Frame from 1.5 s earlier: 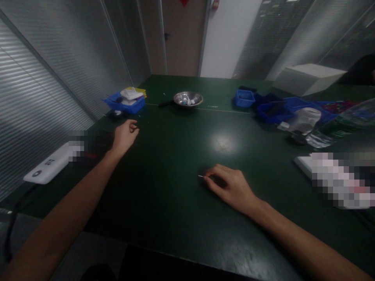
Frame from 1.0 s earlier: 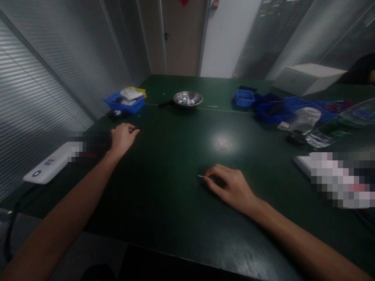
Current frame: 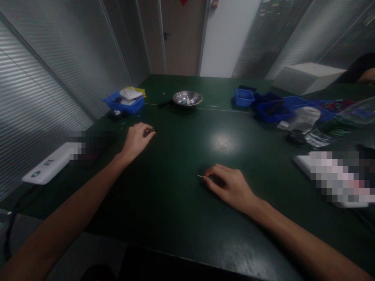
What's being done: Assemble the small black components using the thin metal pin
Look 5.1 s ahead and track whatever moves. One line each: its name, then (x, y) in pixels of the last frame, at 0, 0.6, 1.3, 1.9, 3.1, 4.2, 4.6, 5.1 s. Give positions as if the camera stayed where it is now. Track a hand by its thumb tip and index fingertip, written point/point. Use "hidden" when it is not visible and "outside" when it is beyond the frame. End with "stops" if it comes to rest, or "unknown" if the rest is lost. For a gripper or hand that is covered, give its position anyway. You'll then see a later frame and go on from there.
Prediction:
small black component: (149, 130) (185, 161) (189, 174) (190, 175) (191, 177) (190, 177) (186, 167) (160, 134)
left hand: (154, 134)/(153, 131) (187, 166)/(189, 162) (191, 180)/(193, 176) (191, 181)/(194, 177) (193, 183)/(196, 179) (185, 180)/(197, 179) (182, 168)/(193, 167) (158, 137)/(162, 132)

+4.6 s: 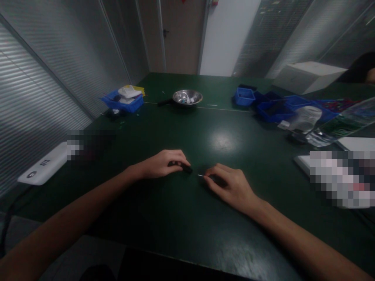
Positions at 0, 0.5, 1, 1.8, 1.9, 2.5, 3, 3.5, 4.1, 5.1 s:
small black component: (186, 168) (159, 133) (133, 126) stops
left hand: (182, 169)/(193, 168) (158, 137)/(162, 131) (132, 129)/(134, 124) (126, 122)/(127, 121) (127, 122)/(128, 122) (134, 124)/(134, 121) (135, 125)/(136, 122) (137, 126)/(139, 124) (135, 127)/(135, 125) (133, 127)/(136, 126)

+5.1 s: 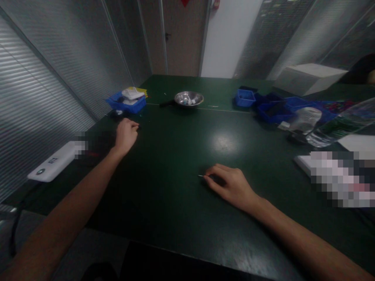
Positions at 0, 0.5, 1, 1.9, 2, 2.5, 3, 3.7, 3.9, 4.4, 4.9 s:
small black component: (139, 127) (139, 127) (139, 127) (139, 127) (139, 127) (139, 127) (139, 127) (139, 127) (136, 126) (142, 127) (179, 152)
left hand: (136, 127)/(139, 127) (139, 127)/(140, 130) (139, 126)/(138, 129) (140, 127)/(138, 128) (140, 127)/(138, 128) (141, 128)/(140, 127) (140, 127)/(139, 127) (135, 125)/(139, 123) (138, 127)/(138, 123) (145, 129)/(146, 126) (182, 156)/(182, 151)

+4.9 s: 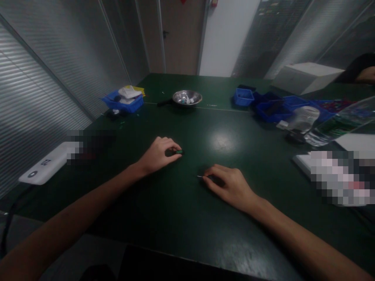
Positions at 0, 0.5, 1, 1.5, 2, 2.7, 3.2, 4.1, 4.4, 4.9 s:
small black component: (177, 152) (192, 176) (191, 176) (192, 174) (193, 176) (192, 175) (193, 178) (149, 133) (135, 127) (135, 128)
left hand: (180, 157)/(181, 151) (192, 183)/(192, 179) (191, 181)/(191, 178) (192, 180)/(193, 177) (192, 180)/(194, 177) (194, 181)/(194, 177) (198, 185)/(198, 181) (148, 135)/(151, 132) (135, 131)/(136, 126) (129, 132)/(124, 133)

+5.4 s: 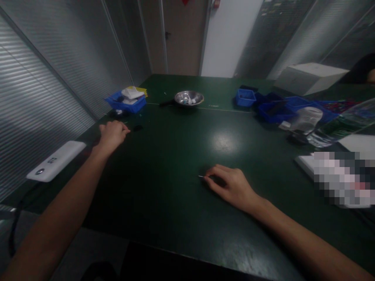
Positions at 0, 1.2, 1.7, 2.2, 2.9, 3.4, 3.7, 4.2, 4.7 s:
small black component: (138, 128) hidden hidden hidden hidden hidden (144, 133) (193, 178) (193, 176)
left hand: (129, 131)/(126, 133) (140, 127)/(139, 125) (140, 127)/(138, 125) (139, 126)/(138, 124) (140, 128)/(142, 128) (139, 128)/(139, 129) (151, 134)/(152, 134) (195, 187)/(196, 186) (192, 182)/(197, 179)

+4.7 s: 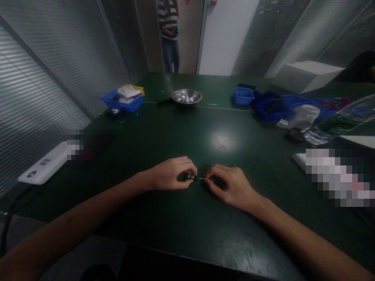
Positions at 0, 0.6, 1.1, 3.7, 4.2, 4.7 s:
small black component: (191, 176) (193, 175) (194, 174) (127, 129) (127, 129) hidden
left hand: (191, 182)/(196, 179) (194, 184)/(201, 175) (192, 181)/(201, 172) unknown

